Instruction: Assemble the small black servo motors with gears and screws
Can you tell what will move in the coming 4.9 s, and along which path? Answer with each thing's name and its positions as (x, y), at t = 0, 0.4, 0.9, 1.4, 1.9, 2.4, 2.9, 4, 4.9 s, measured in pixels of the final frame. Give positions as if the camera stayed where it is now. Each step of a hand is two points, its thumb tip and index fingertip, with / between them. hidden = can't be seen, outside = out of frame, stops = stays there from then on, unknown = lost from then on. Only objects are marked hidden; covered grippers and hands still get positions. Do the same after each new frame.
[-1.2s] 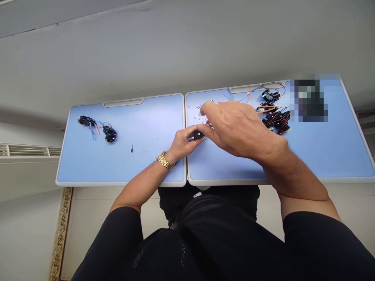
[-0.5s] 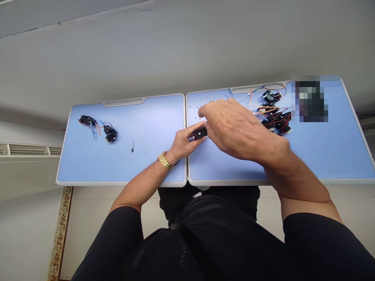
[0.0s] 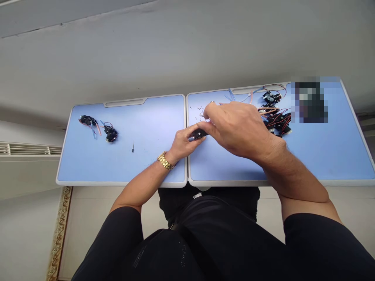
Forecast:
red-handled screwdriver: hidden (209, 119) (207, 118) (209, 118) (210, 120) (213, 121) (208, 122) (211, 120) (220, 114)
right hand: (208, 121)/(208, 123) (208, 120)/(206, 119) (209, 121)/(203, 118) (209, 121)/(201, 118) (208, 121)/(204, 118) (209, 119)/(208, 119) (210, 120)/(209, 121) (210, 120)/(203, 115) (221, 110)/(211, 109)

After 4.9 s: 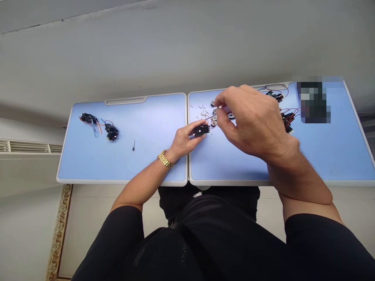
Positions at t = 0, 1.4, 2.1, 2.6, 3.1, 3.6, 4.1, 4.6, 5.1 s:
small black servo motor housing: (200, 130) (192, 123) (192, 123) (192, 123) (195, 124) (197, 127) stops
red-handled screwdriver: (221, 113) (221, 116) (219, 116) (219, 115) (207, 120) (210, 117) (212, 119) (215, 120) (210, 124)
left hand: (206, 136)/(207, 121) (198, 129)/(199, 116) (198, 129)/(198, 116) (198, 130)/(199, 117) (203, 130)/(200, 118) (205, 134)/(203, 122) stops
right hand: (223, 108)/(212, 107) (221, 113)/(209, 111) (219, 113)/(208, 111) (218, 116)/(209, 113) (215, 123)/(210, 128) (212, 119)/(208, 119) (213, 119)/(207, 117) (210, 118)/(207, 113) (211, 116)/(209, 114)

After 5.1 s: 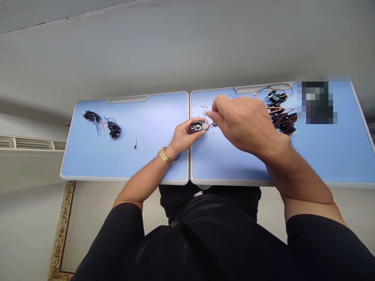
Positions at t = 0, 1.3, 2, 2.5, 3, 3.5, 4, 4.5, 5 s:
red-handled screwdriver: (212, 123) (212, 124) (218, 117) (218, 112) (221, 110) (219, 111) hidden hidden hidden
right hand: (213, 115)/(211, 113) (217, 115)/(213, 114) (214, 117)/(212, 110) (218, 116)/(212, 108) (222, 112)/(215, 106) (210, 125)/(212, 124) (211, 125)/(210, 131) stops

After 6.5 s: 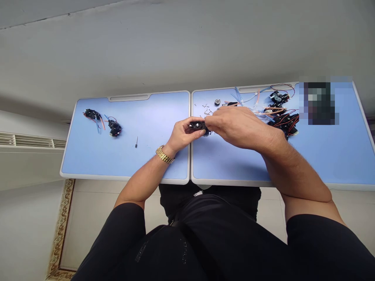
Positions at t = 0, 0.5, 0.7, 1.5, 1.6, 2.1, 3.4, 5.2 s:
small black servo motor housing: (197, 126) (198, 126) (198, 127) (188, 117) (188, 118) (189, 118) (192, 117) (189, 116)
red-handled screwdriver: hidden hidden hidden hidden hidden (263, 76) hidden (246, 87)
left hand: (207, 133)/(205, 123) (207, 133)/(205, 123) (207, 133)/(205, 123) (195, 121)/(193, 113) (195, 121)/(193, 113) (195, 121)/(192, 113) (201, 124)/(197, 113) (199, 121)/(194, 111)
right hand: (212, 125)/(210, 130) (209, 125)/(212, 130) (213, 122)/(213, 128) (215, 113)/(211, 118) (217, 109)/(213, 116) (247, 75)/(238, 83) (227, 111)/(225, 113) (208, 114)/(215, 111)

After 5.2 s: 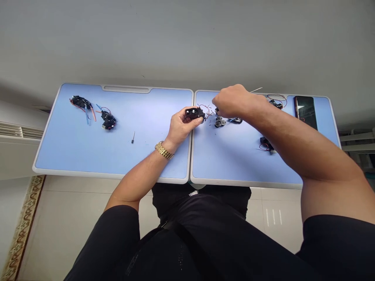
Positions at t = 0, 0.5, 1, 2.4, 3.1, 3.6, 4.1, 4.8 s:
red-handled screwdriver: (248, 93) (244, 85) hidden hidden hidden hidden hidden hidden

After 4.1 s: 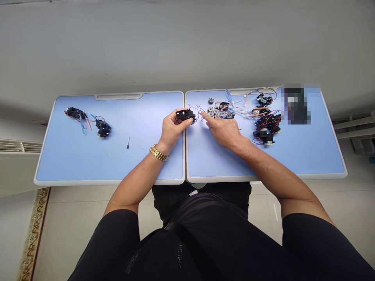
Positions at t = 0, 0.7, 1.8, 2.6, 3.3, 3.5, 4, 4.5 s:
small black servo motor housing: (185, 116) (185, 116) (192, 121) (191, 121) (197, 130) (197, 131) (194, 126) (197, 123)
left hand: (194, 121)/(188, 112) (193, 121)/(188, 112) (200, 129)/(198, 117) (200, 129)/(196, 118) (203, 138)/(208, 125) (203, 138)/(208, 125) (201, 135)/(203, 122) (202, 130)/(202, 114)
right hand: (211, 124)/(203, 114) (220, 132)/(216, 122) (229, 103)/(219, 116) (238, 105)/(224, 112) (231, 103)/(223, 113) (228, 104)/(221, 113) (234, 96)/(225, 109) (230, 99)/(225, 112)

